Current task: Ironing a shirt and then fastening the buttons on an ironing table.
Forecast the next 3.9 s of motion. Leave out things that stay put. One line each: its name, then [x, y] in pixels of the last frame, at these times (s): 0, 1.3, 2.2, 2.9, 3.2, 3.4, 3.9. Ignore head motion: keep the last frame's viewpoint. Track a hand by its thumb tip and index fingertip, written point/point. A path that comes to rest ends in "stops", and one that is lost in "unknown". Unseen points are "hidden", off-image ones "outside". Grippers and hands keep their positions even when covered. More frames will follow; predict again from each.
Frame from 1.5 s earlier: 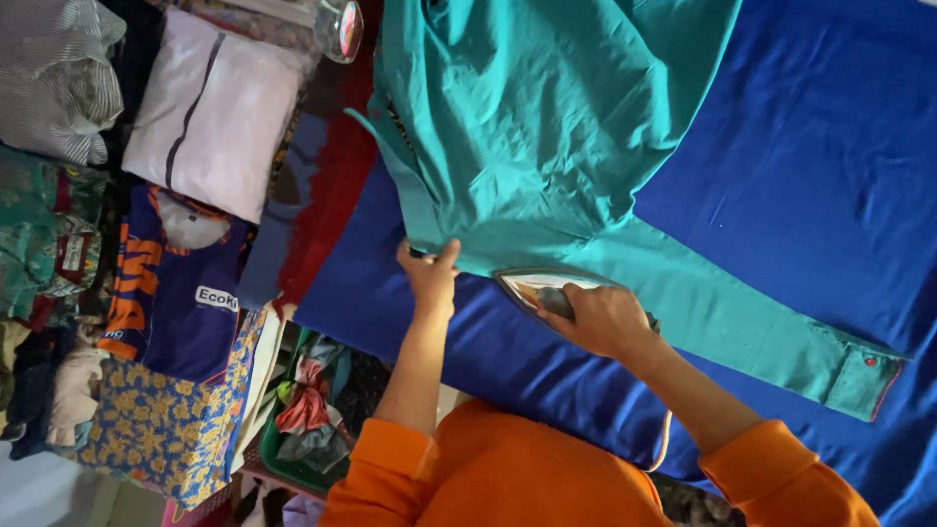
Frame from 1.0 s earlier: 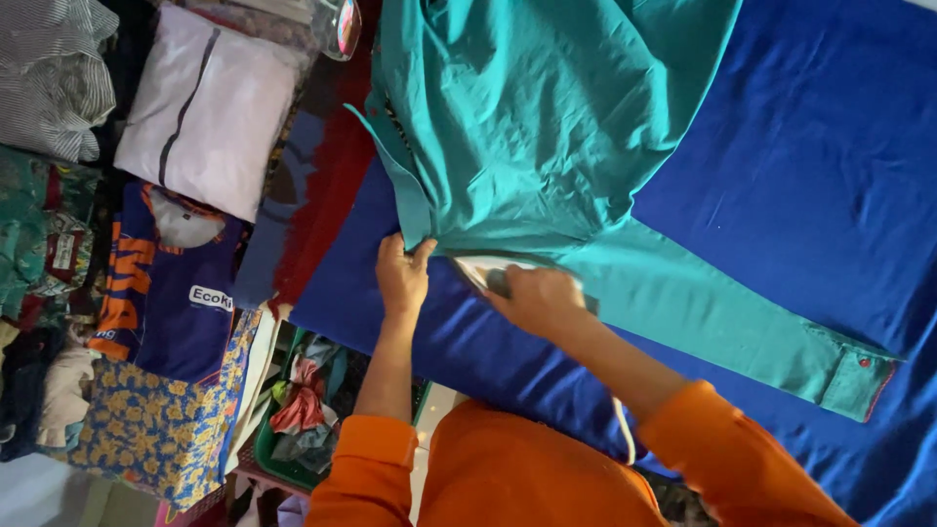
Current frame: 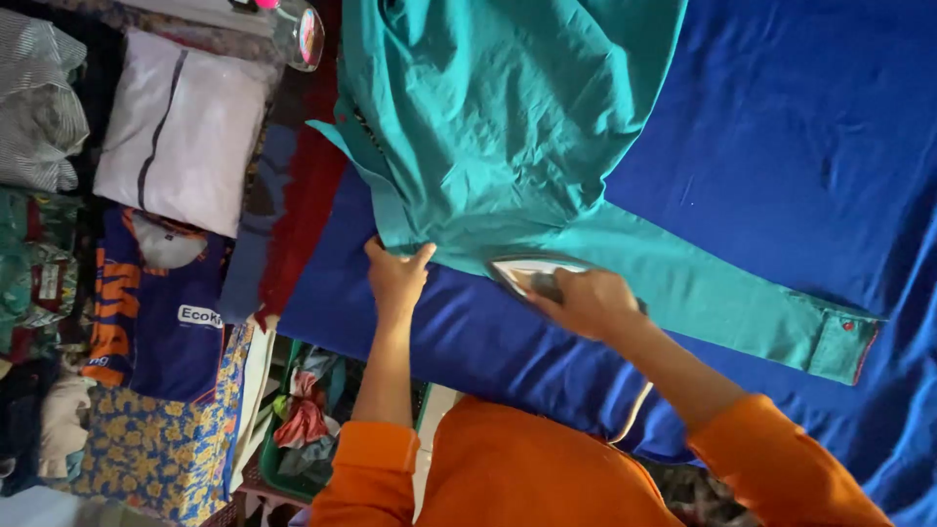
teal long-sleeved shirt: [505, 149] [498, 105] [488, 99] [488, 99] [512, 87] [534, 77] [566, 105]
electric clothes iron: [559, 287] [743, 326] outside outside stops
left hand: [429, 249]/[387, 246] [427, 247]/[397, 242] [434, 262]/[389, 250] [405, 245]/[364, 233] [408, 199]/[393, 209] [469, 183]/[456, 185] [611, 255]/[618, 220]
right hand: [537, 304]/[568, 291] [743, 306]/[754, 333] outside [934, 489]/outside [802, 415]/[800, 411] [630, 313]/[636, 305] [660, 245]/[665, 220]

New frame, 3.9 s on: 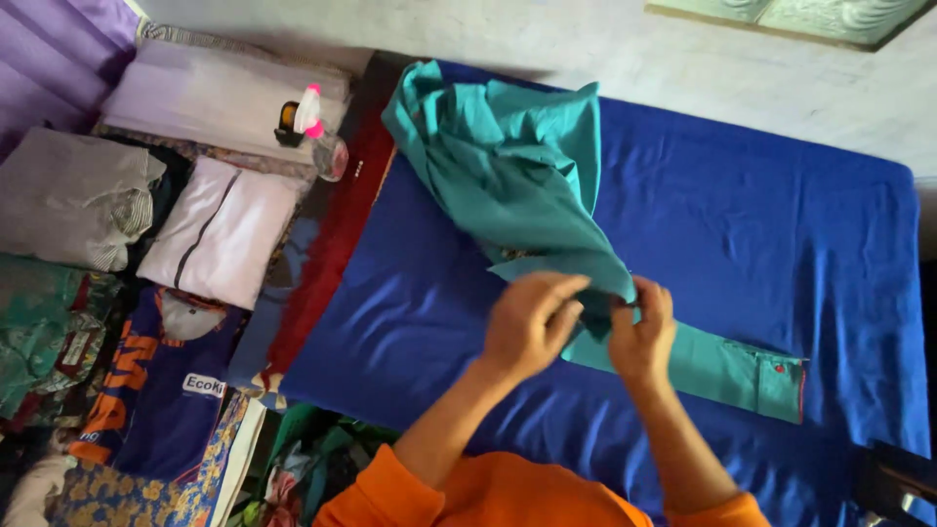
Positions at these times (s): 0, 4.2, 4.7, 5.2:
teal long-sleeved shirt: [534, 212] [690, 192] [666, 184] [667, 241]
left hand: [581, 305]/[583, 279] [902, 28]/outside [578, 263]/[563, 248] [500, 74]/[519, 9]
right hand: [616, 306]/[616, 286] [816, 80]/[855, 40] [916, 35]/[905, 44] outside

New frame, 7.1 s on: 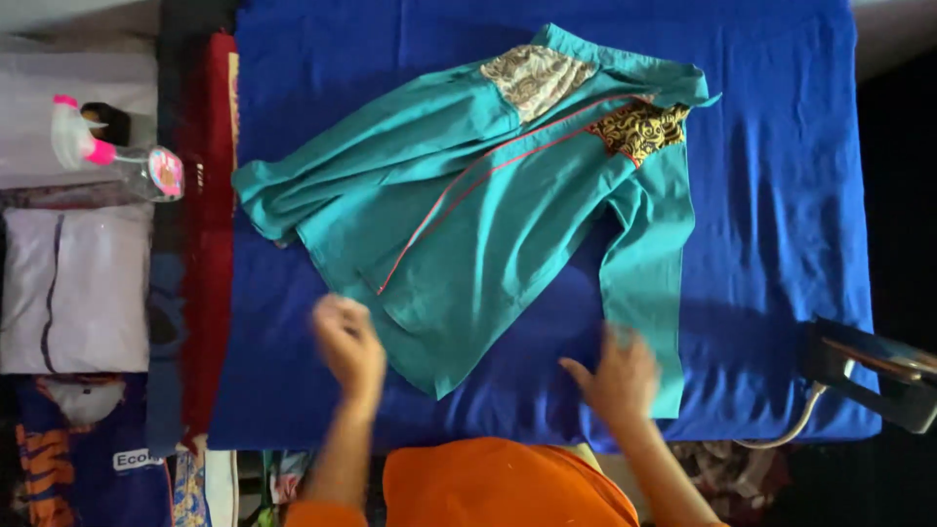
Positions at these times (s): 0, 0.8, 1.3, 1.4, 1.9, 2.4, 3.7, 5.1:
teal long-sleeved shirt: [490, 198] [476, 201] [486, 202] [483, 205] [487, 215] [499, 223] [501, 230] [540, 220]
left hand: [361, 304]/[352, 314] [440, 341]/[426, 341] [460, 380]/[455, 371] [468, 393]/[464, 385] [465, 405]/[456, 389] [460, 415]/[448, 394] [392, 278]/[379, 271] [396, 253]/[358, 225]
right hand: [561, 366]/[602, 326] [730, 321]/[736, 310] [865, 204]/[875, 164] [843, 202]/[855, 171] [746, 358]/[743, 349] [639, 301]/[661, 276] [658, 285]/[659, 279] [604, 276]/[627, 276]

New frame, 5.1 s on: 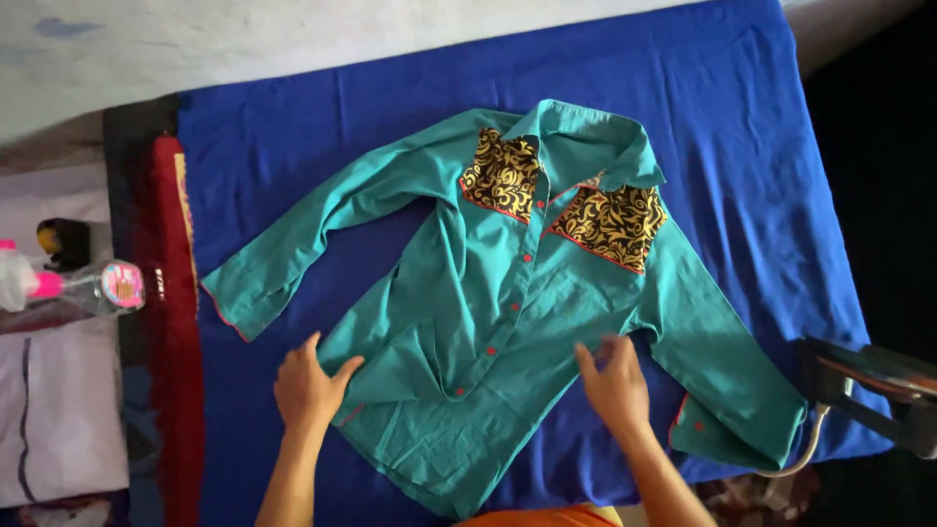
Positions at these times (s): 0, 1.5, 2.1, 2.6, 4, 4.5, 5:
teal long-sleeved shirt: [505, 300] [529, 324] [530, 322] [526, 327] [528, 317] stops
left hand: [362, 362]/[318, 340] [495, 236]/[489, 223] [512, 215]/[512, 212] [514, 212]/[505, 213] [524, 207]/[526, 201] [535, 206]/[531, 210] [523, 207]/[520, 210]
right hand: [580, 351]/[604, 346] [558, 232]/[572, 230] [536, 215]/[537, 215] [534, 205]/[544, 224] [532, 213]/[533, 217] [524, 210]/[528, 221] [525, 218]/[530, 222]

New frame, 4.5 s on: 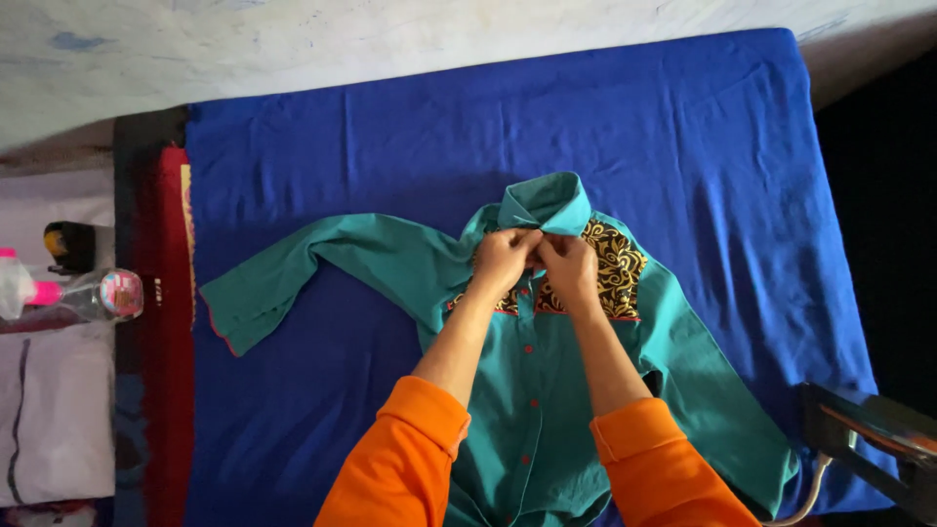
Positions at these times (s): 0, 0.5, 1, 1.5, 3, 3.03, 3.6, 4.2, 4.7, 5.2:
left hand: [547, 235]/[542, 239] [535, 236]/[532, 238] [532, 238]/[535, 237] [535, 294]/[529, 280] [535, 293]/[531, 291] [534, 292]/[531, 291] [530, 288]/[528, 291] [510, 324]/[515, 312] [516, 351]/[515, 349] [507, 341]/[506, 341]
right hand: [536, 239]/[540, 250] [537, 247]/[542, 251] [543, 245]/[541, 251] [547, 286]/[547, 280] [544, 296]/[545, 291] [544, 295]/[544, 291] [538, 298]/[539, 296] [537, 341]/[538, 335] [515, 348]/[538, 347] [526, 354]/[536, 350]

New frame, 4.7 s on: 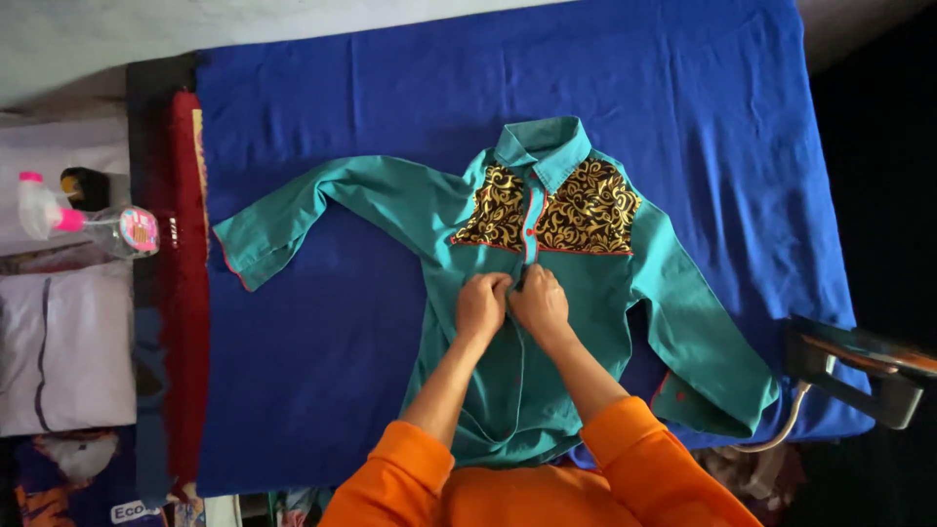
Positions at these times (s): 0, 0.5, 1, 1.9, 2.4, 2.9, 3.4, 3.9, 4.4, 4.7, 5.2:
left hand: [508, 284]/[507, 283] [500, 276]/[499, 278] [519, 285]/[513, 286] [522, 288]/[521, 291] [515, 283]/[518, 288] [520, 283]/[517, 283] [493, 345]/[495, 340] [504, 334]/[502, 335] [472, 320]/[470, 320] [474, 321]/[472, 321] [500, 330]/[494, 329]
right hand: [507, 283]/[530, 284] [517, 290]/[527, 286] [530, 293]/[534, 292] [529, 296]/[530, 294] [529, 293]/[526, 294] [530, 286]/[526, 287] [508, 353]/[508, 340] [507, 342]/[518, 338] [504, 333]/[520, 335] [506, 324]/[523, 330] [512, 337]/[521, 333]

